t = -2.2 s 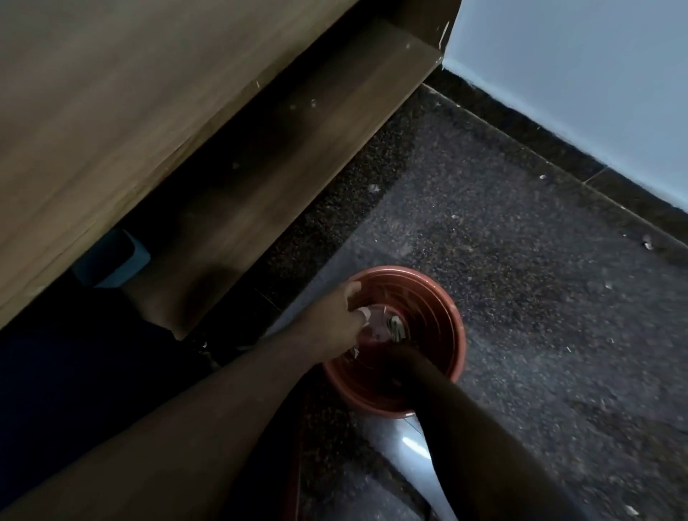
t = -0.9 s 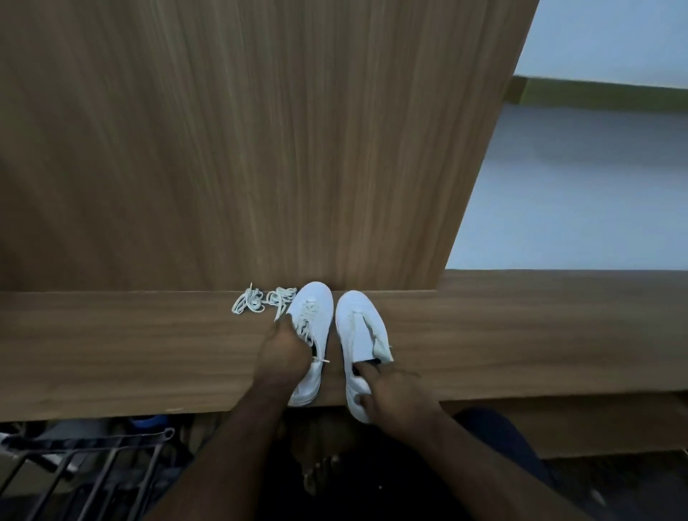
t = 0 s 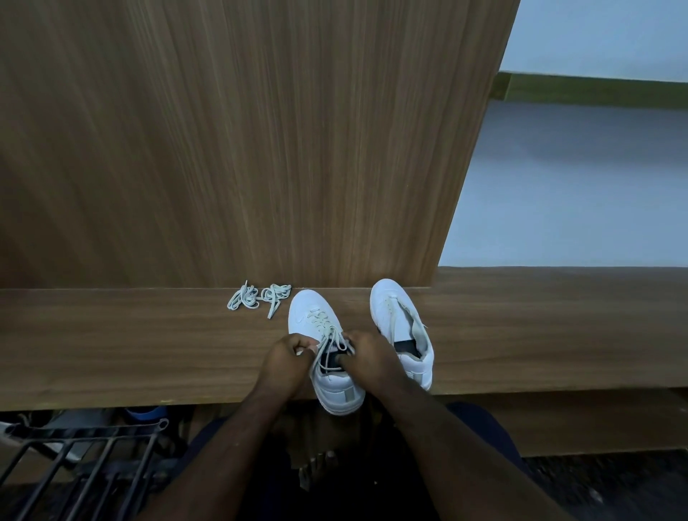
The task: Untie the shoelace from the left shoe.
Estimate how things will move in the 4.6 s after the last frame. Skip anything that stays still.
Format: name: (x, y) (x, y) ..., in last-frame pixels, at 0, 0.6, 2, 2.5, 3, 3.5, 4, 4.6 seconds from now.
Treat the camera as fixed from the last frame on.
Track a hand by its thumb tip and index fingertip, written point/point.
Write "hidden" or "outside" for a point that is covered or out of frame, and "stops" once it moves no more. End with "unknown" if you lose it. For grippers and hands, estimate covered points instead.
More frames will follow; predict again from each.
white sneaker with laces: (326, 352) (340, 375) stops
white shoelace: (328, 337) (344, 356) (346, 350) (342, 358) stops
left hand: (310, 351)/(316, 354) (338, 370)/(335, 356) (338, 359)/(338, 356) (339, 359)/(341, 360) (335, 361)/(337, 363) (336, 355)/(333, 366) (335, 365)/(330, 355) (335, 363)/(335, 361)
right hand: (343, 357)/(343, 353) (347, 385)/(357, 361) (365, 334)/(362, 318) (352, 368)/(346, 363) (347, 358)/(342, 352) (347, 364)/(345, 356) (347, 346)/(338, 339) (346, 352)/(341, 352)

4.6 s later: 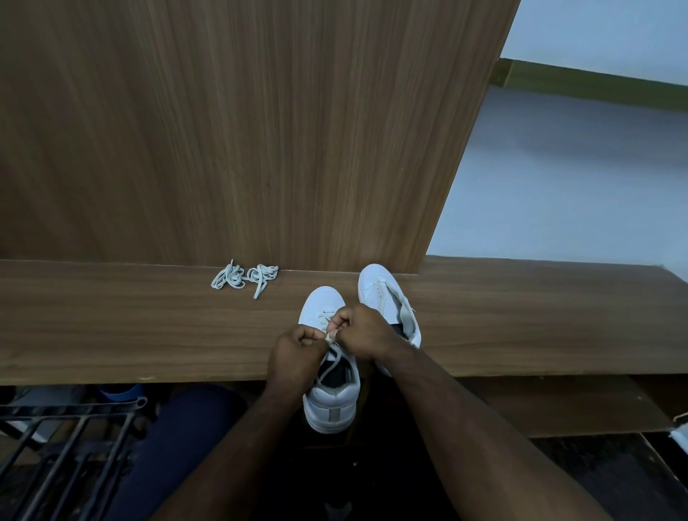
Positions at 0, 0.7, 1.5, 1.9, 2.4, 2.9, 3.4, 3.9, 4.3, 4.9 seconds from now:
white shoelace: (330, 338) (335, 338) (336, 332) (331, 337) (332, 323) (330, 327) (331, 334) (330, 338) (334, 337) (330, 333)
left hand: (324, 342)/(324, 341) (325, 346)/(328, 347) (328, 352)/(329, 351) (321, 337)/(324, 326) (334, 337)/(333, 328) (328, 325)/(327, 318) (273, 313)/(280, 306) (298, 331)/(297, 326) (317, 344)/(317, 336) (260, 315)/(264, 316)
right hand: (335, 332)/(330, 332) (346, 333)/(323, 323) (344, 305)/(341, 303) (333, 324)/(336, 310) (346, 263)/(345, 249) (330, 341)/(336, 314) (386, 317)/(389, 299) (338, 347)/(347, 358) (360, 333)/(357, 340) (405, 291)/(400, 286)

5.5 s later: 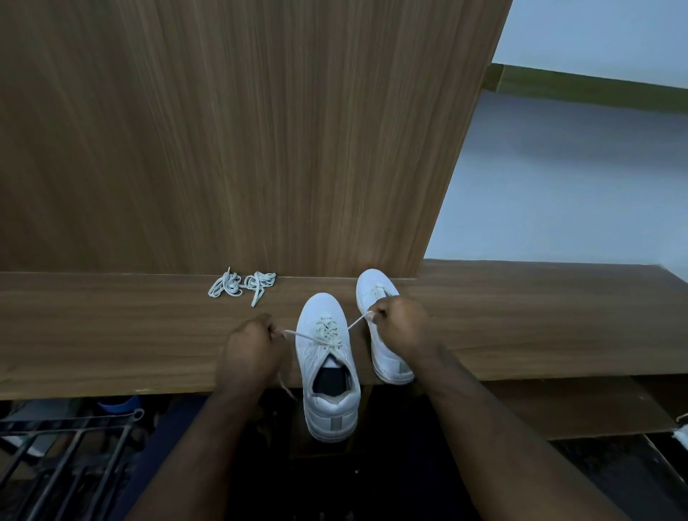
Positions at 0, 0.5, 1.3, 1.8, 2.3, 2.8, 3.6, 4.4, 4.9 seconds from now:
left hand: (275, 335)/(274, 341) (318, 348)/(316, 332) (310, 330)/(311, 335) (316, 326)/(321, 332) (322, 352)/(327, 351) (318, 347)/(318, 352) (311, 326)/(313, 329) (248, 301)/(235, 291) (325, 362)/(313, 330)
right hand: (372, 313)/(368, 318) (353, 335)/(341, 325) (360, 336)/(353, 340) (333, 291)/(325, 291) (345, 345)/(338, 346) (347, 345)/(340, 348) (356, 323)/(355, 315) (414, 242)/(420, 224) (330, 365)/(336, 333)

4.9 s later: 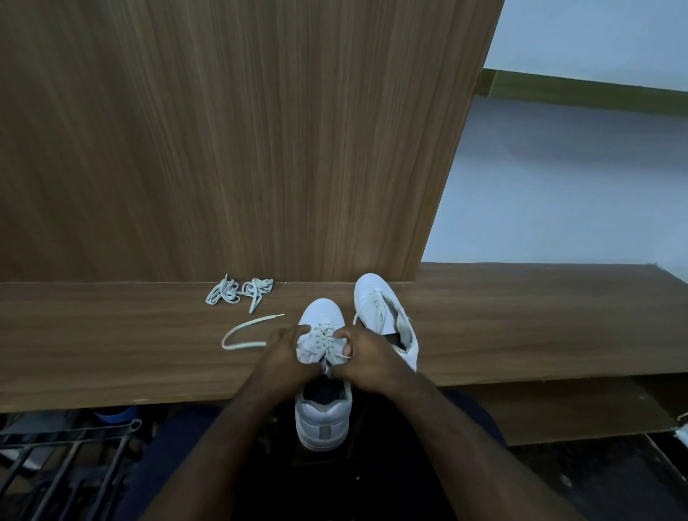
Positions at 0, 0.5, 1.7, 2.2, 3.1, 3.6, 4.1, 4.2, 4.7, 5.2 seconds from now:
white shoelace: (323, 344) (316, 343) (314, 342) (315, 342) (316, 343) (321, 350) (312, 345) (311, 346) stops
left hand: (323, 369)/(311, 336) (300, 357)/(295, 338) (284, 328)/(286, 329) (292, 335)/(290, 337) (294, 336)/(295, 339) (328, 361)/(322, 352) (315, 366)/(299, 336) (313, 369)/(300, 340) (308, 362)/(296, 338) (308, 364)/(295, 341)
right hand: (328, 371)/(334, 339) (344, 361)/(347, 344) (336, 365)/(345, 361) (334, 366)/(344, 364) (335, 366)/(345, 366) (337, 367)/(346, 367) (323, 366)/(317, 343) (319, 364)/(317, 351) (322, 356)/(316, 332) (317, 357)/(313, 329)

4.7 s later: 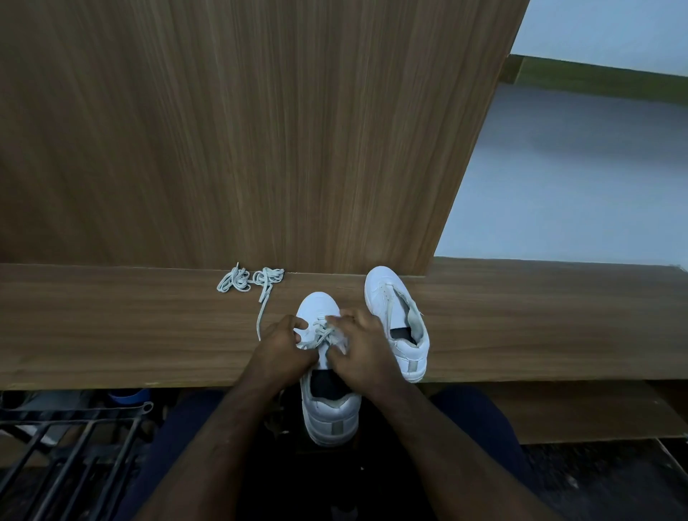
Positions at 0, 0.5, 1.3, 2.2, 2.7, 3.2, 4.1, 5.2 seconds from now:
white shoelace: (320, 334) (317, 335) (322, 332) (331, 332) (328, 332) (327, 334) (340, 334) (329, 337)
left hand: (318, 353)/(307, 329) (318, 355)/(306, 332) (316, 356)/(307, 333) (314, 356)/(308, 333) (316, 356)/(308, 333) (320, 353)/(315, 332) (330, 349)/(328, 347) (305, 323)/(303, 328)
right hand: (332, 348)/(327, 323) (327, 348)/(324, 320) (330, 343)/(331, 344) (356, 312)/(350, 313) (357, 313)/(350, 320) (332, 356)/(334, 331) (345, 357)/(349, 357) (346, 357)/(348, 356)

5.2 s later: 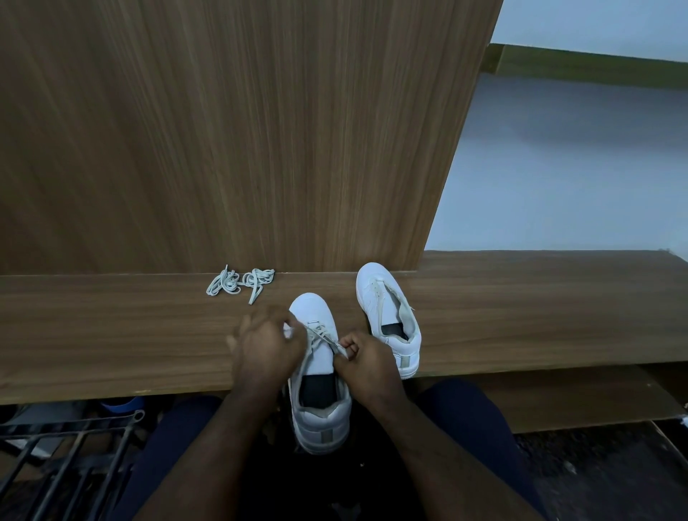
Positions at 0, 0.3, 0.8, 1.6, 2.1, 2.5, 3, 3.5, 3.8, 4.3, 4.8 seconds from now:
left hand: (294, 324)/(292, 328) (324, 349)/(322, 337) (325, 349)/(321, 335) (277, 315)/(278, 324) (317, 359)/(304, 337) (304, 356)/(296, 335) (303, 354)/(295, 333) (303, 356)/(297, 334) stops
right hand: (337, 356)/(339, 354) (337, 355)/(339, 354) (338, 355)/(339, 353) (338, 356)/(340, 356) (324, 349)/(315, 332) (343, 322)/(346, 323) (342, 323)/(338, 321) (342, 325)/(337, 311) (335, 327)/(334, 331) (348, 319)/(344, 327) (342, 320)/(337, 326)

